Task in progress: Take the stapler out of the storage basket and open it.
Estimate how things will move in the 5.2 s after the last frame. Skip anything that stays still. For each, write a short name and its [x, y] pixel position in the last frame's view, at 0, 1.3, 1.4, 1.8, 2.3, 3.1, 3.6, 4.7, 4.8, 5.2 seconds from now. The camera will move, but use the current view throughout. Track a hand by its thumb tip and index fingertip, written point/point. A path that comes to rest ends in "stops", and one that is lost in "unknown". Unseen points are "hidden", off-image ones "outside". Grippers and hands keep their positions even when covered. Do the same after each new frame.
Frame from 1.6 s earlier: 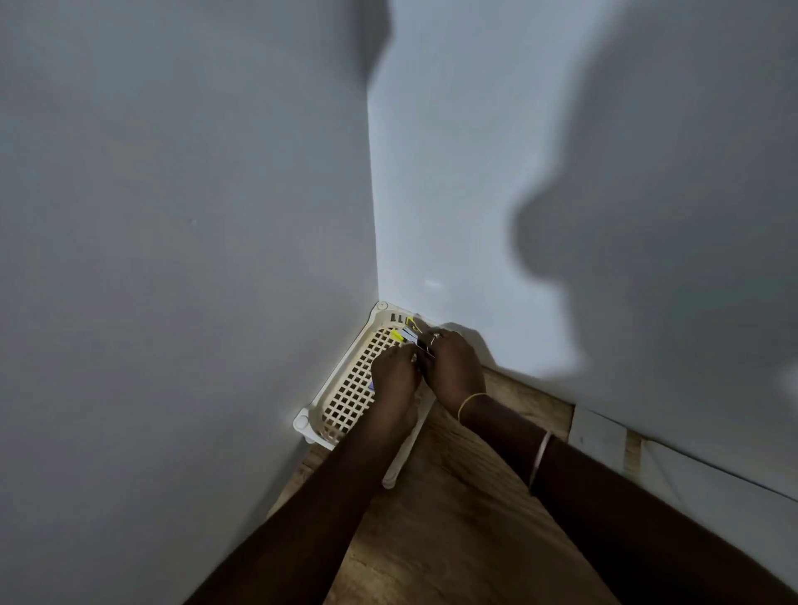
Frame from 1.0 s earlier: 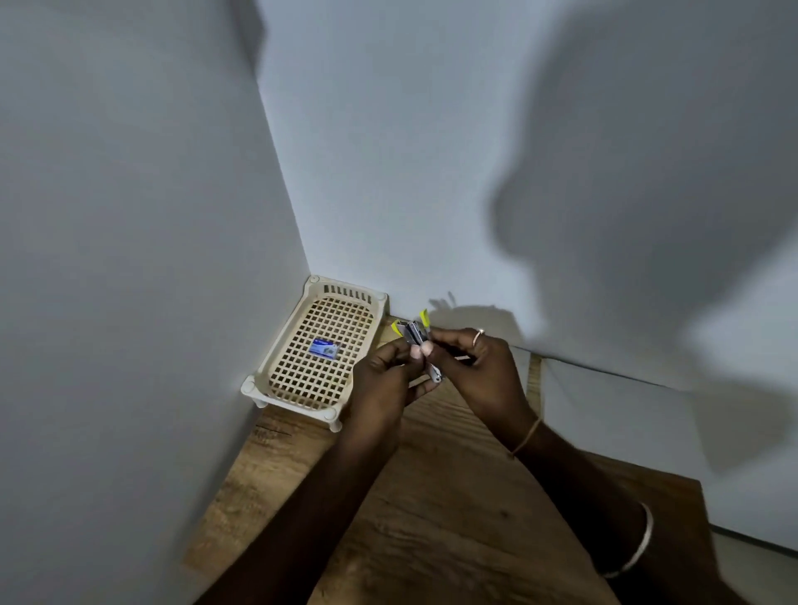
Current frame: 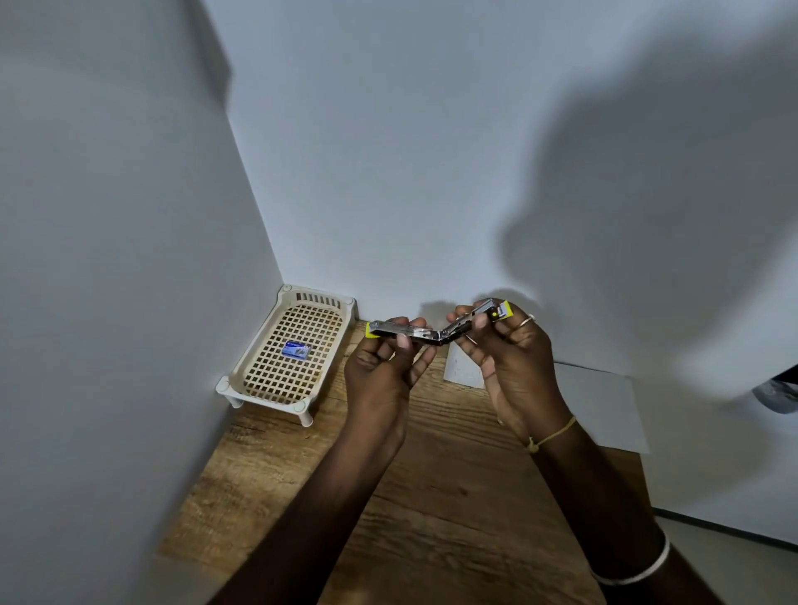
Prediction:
metal stapler with yellow tips: [439, 334] [455, 372] [451, 373] [453, 385] [453, 399] [434, 384] [446, 381] [451, 406] [451, 408] [455, 420]
left hand: [411, 336]/[412, 326] [455, 361]/[472, 350] [450, 363]/[467, 353] [449, 366]/[464, 359] [448, 379]/[462, 371] [428, 361]/[446, 358] [439, 367]/[456, 356] [442, 386]/[461, 382] [442, 389]/[460, 383] [448, 400]/[467, 394]
right hand: [474, 315]/[472, 310] [457, 317]/[449, 291] [457, 329]/[441, 310] [449, 346]/[445, 337] [457, 359]/[456, 360] [439, 369]/[448, 369] [449, 354]/[461, 328] [451, 383]/[451, 360] [451, 386]/[451, 362] [463, 399]/[467, 382]

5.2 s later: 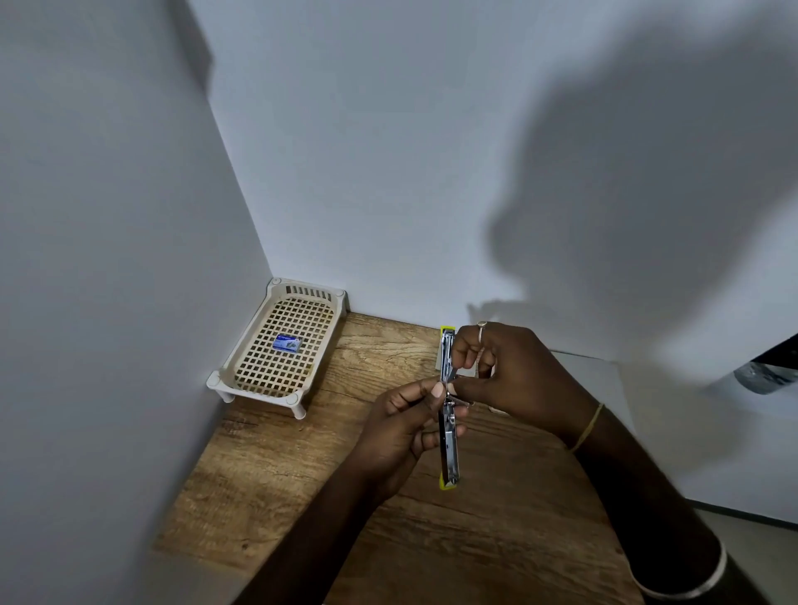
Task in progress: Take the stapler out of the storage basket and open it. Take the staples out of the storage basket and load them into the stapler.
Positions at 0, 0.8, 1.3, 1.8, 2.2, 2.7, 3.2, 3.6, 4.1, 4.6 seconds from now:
metal stapler with yellow tips: [448, 407] [463, 410] [459, 417] [457, 444] [451, 463] [449, 462] [432, 448] [433, 467] [432, 479] [429, 478]
left hand: [440, 387]/[459, 381] [453, 391]/[471, 382] [450, 400]/[467, 397] [447, 426]/[464, 431] [442, 445]/[459, 443] [440, 444]/[458, 441] [420, 436]/[432, 430] [404, 456]/[398, 440] [404, 482]/[400, 460] [403, 484]/[399, 462]
right hand: [455, 386]/[459, 370] [462, 384]/[468, 371] [496, 404]/[499, 398] [513, 507]/[515, 497] [519, 524]/[517, 511] [531, 517]/[522, 496] [435, 489]/[440, 474] [460, 475]/[456, 469] [462, 488]/[460, 477] [463, 488]/[458, 476]

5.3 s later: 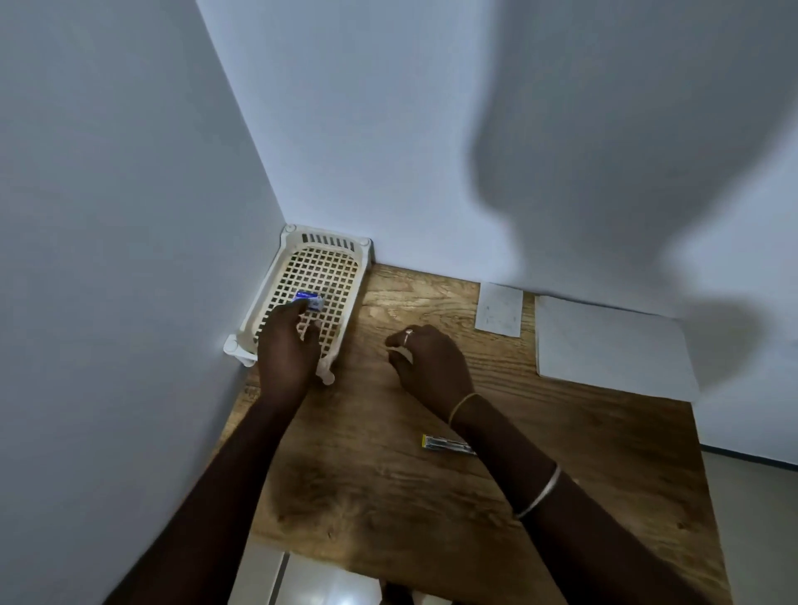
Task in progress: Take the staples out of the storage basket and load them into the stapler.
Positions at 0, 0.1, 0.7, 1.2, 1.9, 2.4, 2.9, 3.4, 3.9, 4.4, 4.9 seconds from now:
small blue staple box: [309, 299] [309, 299] [309, 303] [378, 350] [465, 416] [490, 416] [492, 426] [469, 457] [407, 493] [405, 478] [415, 485]
left hand: [313, 327]/[307, 302] [301, 324]/[293, 295] [293, 315]/[292, 290] [376, 364]/[361, 347] [464, 420]/[451, 410] [492, 425]/[481, 410] [491, 433]/[478, 418] [472, 472]/[455, 439] [412, 501]/[396, 497] [415, 485]/[393, 489] [432, 464]/[428, 456]
right hand: [391, 355]/[389, 343] [367, 334]/[370, 325] [321, 310]/[327, 297] [394, 365]/[400, 334] [491, 442]/[496, 410] [519, 437]/[516, 423] [520, 448]/[517, 434] [505, 444]/[500, 443] [423, 460]/[417, 459] [450, 460]/[449, 458] [469, 453]/[464, 442]

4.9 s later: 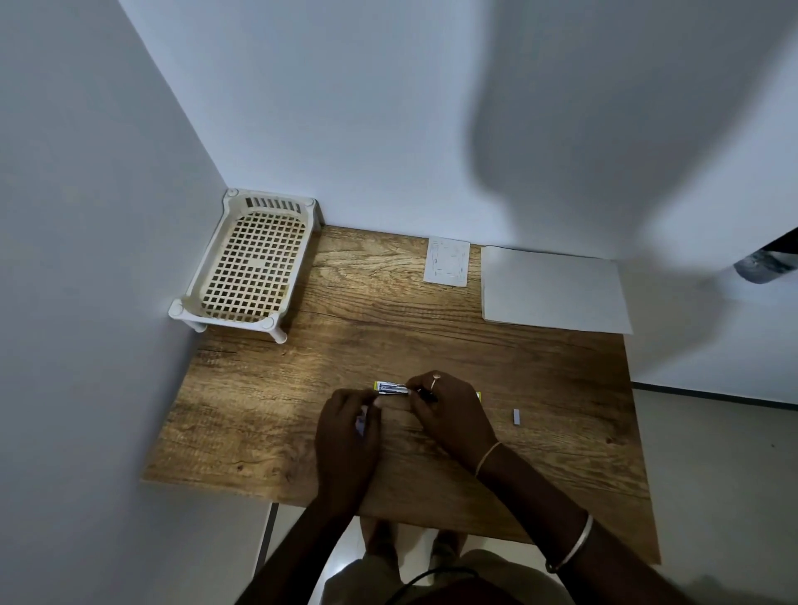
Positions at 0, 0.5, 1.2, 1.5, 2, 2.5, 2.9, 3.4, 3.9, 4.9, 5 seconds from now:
metal stapler with yellow tips: [394, 388] [393, 388] [392, 388] [389, 388] [388, 387] [397, 389] [405, 390] [406, 367] [412, 301] [446, 244] [450, 240]
left hand: [376, 403]/[374, 397] [404, 386]/[412, 369] [367, 387]/[372, 363] [369, 395]/[372, 364] [369, 397]/[374, 365] [376, 402]/[379, 372] [372, 399]/[378, 371] [383, 376]/[366, 348] [410, 300]/[418, 290] [414, 234]/[413, 219] [415, 230]/[416, 214]
right hand: [412, 391]/[407, 382] [409, 380]/[410, 358] [408, 388]/[404, 366] [406, 399]/[396, 368] [411, 399]/[395, 372] [419, 397]/[411, 390] [416, 400]/[413, 376] [422, 380]/[420, 370] [437, 307]/[441, 283] [484, 271]/[491, 240] [494, 262]/[504, 231]

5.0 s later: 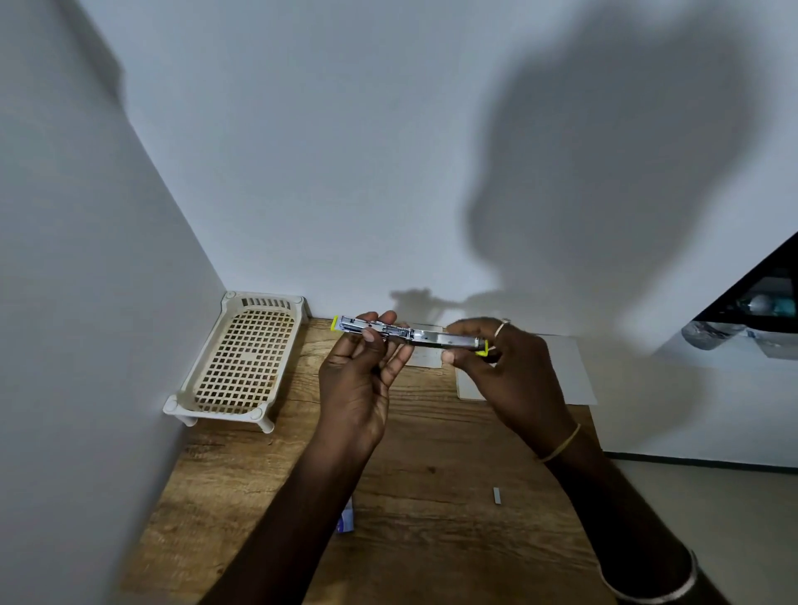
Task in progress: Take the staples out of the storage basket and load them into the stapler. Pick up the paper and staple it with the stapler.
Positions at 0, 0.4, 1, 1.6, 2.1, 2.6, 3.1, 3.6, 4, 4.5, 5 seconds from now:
metal stapler with yellow tips: [410, 336] [419, 331] [417, 344] [438, 441] [441, 463] stops
small white paper: [425, 353] [425, 353] [425, 353] [425, 353] [425, 353] [425, 353] [425, 353] [423, 357] [419, 404] [420, 410] [418, 393]
left hand: [380, 331]/[380, 317] [402, 335]/[407, 321] [427, 363]/[434, 358] [432, 454]/[422, 431] [427, 482]/[429, 453] [438, 490]/[423, 439] [404, 385]/[408, 355] [405, 406]/[409, 372] [400, 465]/[405, 423] [394, 435]/[393, 414] [398, 409]/[396, 394]
right hand: [445, 352]/[450, 327] [437, 326]/[473, 264] [439, 361]/[427, 334] [453, 453]/[439, 422] [459, 474]/[443, 444] [446, 482]/[442, 436] [433, 382]/[433, 360] [425, 394]/[423, 378] [417, 441]/[416, 426] [436, 428]/[438, 421] [435, 408]/[439, 401]

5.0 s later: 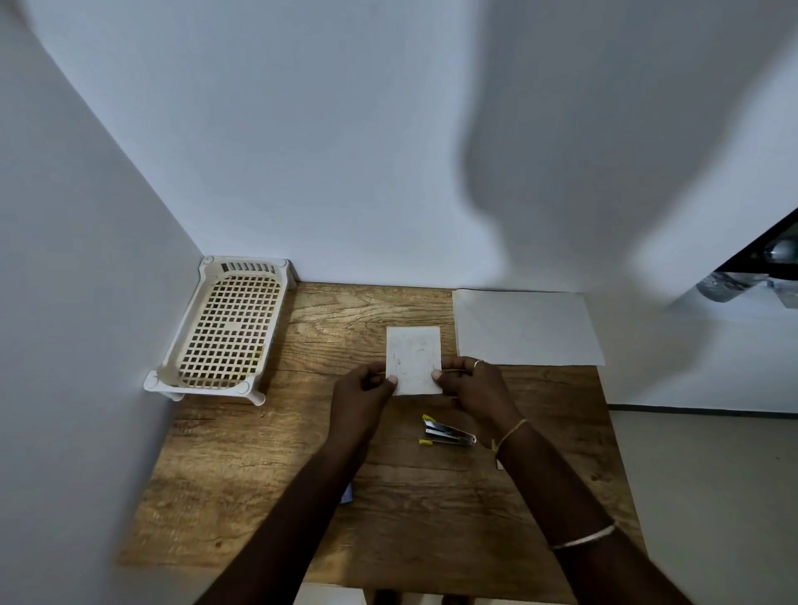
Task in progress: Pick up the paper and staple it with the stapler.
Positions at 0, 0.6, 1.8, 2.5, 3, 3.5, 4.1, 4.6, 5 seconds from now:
metal stapler with yellow tips: [446, 433] [432, 432] [442, 369] [420, 389] [417, 380] [418, 380] [423, 383] [428, 379] [414, 389]
small white paper: [414, 361] [409, 334] [408, 283] [418, 297] [423, 298] [424, 302] [418, 304] [425, 307] [406, 304]
left hand: [393, 379]/[391, 363] [384, 357]/[384, 344] [379, 315]/[377, 299] [386, 329]/[383, 314] [391, 331]/[385, 313] [392, 338]/[385, 319] [407, 337]/[416, 346] [405, 335]/[418, 353] [389, 330]/[400, 346]
right hand: [433, 376]/[437, 369] [424, 452]/[430, 417] [409, 375]/[434, 362] [425, 349]/[404, 350] [420, 339]/[408, 334] [419, 348]/[409, 340] [418, 336]/[410, 335] [424, 345]/[415, 332] [420, 363]/[401, 360]

